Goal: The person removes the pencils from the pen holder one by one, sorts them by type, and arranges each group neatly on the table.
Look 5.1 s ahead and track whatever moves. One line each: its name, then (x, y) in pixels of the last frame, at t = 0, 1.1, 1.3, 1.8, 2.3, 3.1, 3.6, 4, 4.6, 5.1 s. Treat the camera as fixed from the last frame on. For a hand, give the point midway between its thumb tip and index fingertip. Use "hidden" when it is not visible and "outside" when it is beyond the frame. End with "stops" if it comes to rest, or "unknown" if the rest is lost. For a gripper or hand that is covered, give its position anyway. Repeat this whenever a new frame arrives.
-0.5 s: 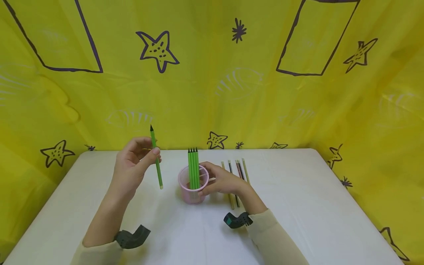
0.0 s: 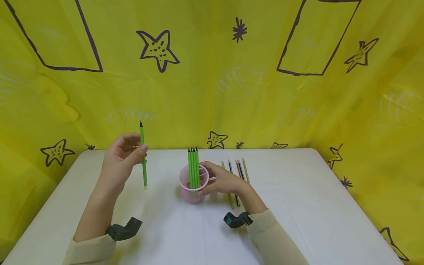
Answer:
green pencil: (144, 155) (125, 160) (127, 164) (132, 174) (130, 180) (128, 186) stops
left hand: (149, 144) (131, 146) (133, 149) (142, 159) (140, 168) (138, 177) (136, 181) (136, 181) (139, 169) (163, 161)

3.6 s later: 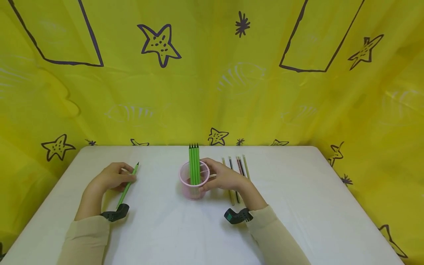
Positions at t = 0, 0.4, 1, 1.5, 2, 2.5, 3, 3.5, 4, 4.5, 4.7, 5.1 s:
green pencil: (191, 166) (191, 166) (191, 166) (191, 166) (191, 166) (190, 166) (190, 165) (184, 161) (178, 157) (174, 154) (172, 152) (167, 151)
left hand: (137, 177) (137, 177) (140, 165) (164, 157) (182, 157) (195, 167) (194, 164) (188, 156) (179, 149) (174, 146) (172, 144) (167, 141)

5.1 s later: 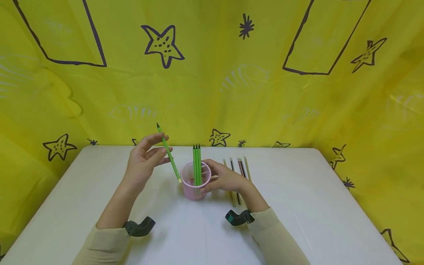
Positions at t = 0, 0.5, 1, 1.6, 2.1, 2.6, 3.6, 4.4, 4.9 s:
green pencil: (169, 152) (169, 156) (167, 155) (163, 154) (156, 153) (145, 154) (145, 170) (143, 178) (141, 183)
left hand: (170, 142) (171, 145) (166, 141) (164, 141) (158, 142) (149, 143) (153, 159) (152, 168) (150, 174)

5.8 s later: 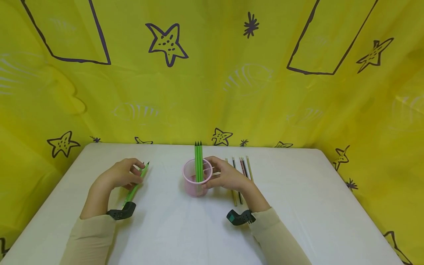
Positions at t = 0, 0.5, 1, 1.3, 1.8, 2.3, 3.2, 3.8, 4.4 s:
left hand: (147, 176) (146, 178) (144, 174) (150, 170) (165, 164) (176, 152) (183, 150) (201, 166) (199, 163)

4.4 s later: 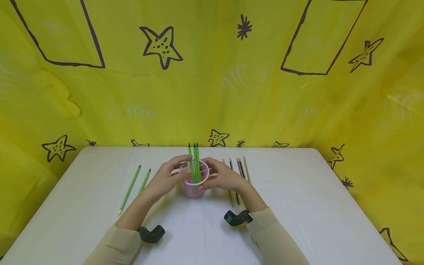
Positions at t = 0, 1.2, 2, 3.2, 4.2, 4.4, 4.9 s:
green pencil: (191, 165) (178, 156) (175, 153) (168, 153) (166, 155) (164, 155) (163, 161)
left hand: (195, 164) (181, 152) (178, 149) (169, 143) (166, 143) (165, 143) (166, 148)

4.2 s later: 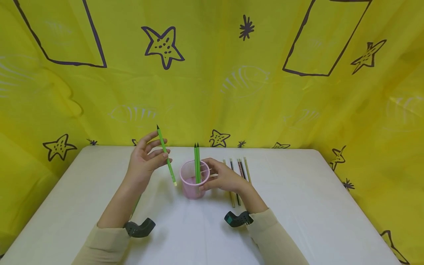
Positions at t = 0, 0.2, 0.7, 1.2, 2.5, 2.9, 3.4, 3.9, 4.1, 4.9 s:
green pencil: (140, 193) (140, 193) (140, 193) (140, 193) (140, 193) (140, 193) (134, 192) stops
green pencil: (167, 155) (165, 155) (164, 161) (165, 169) (155, 185) (151, 191) (141, 191) (137, 192) (140, 192) (141, 194)
left hand: (167, 143) (166, 143) (167, 148) (172, 155) (165, 170) (159, 184) (148, 187) (143, 185) (143, 185) (158, 175)

